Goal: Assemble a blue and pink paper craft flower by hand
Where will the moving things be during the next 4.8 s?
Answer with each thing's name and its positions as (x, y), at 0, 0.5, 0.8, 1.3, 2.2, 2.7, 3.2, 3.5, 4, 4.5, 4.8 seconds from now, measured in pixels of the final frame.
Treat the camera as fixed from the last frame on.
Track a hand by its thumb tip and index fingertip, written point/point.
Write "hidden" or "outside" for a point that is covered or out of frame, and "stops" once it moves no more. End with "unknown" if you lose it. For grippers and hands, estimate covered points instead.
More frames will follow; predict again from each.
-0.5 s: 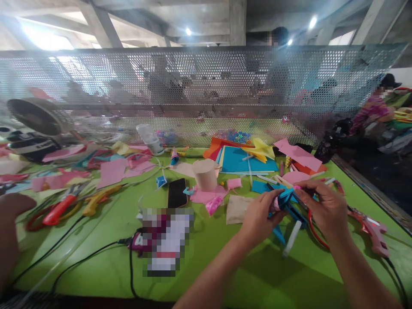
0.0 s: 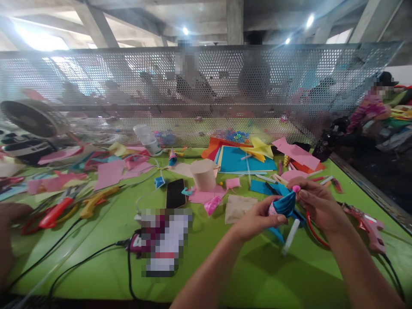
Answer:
left hand: (290, 220)/(288, 205) (286, 219)/(286, 209) (284, 220)/(283, 216) (284, 220)/(283, 215) (294, 219)/(286, 198) (293, 220)/(288, 202) (294, 222)/(289, 206) stops

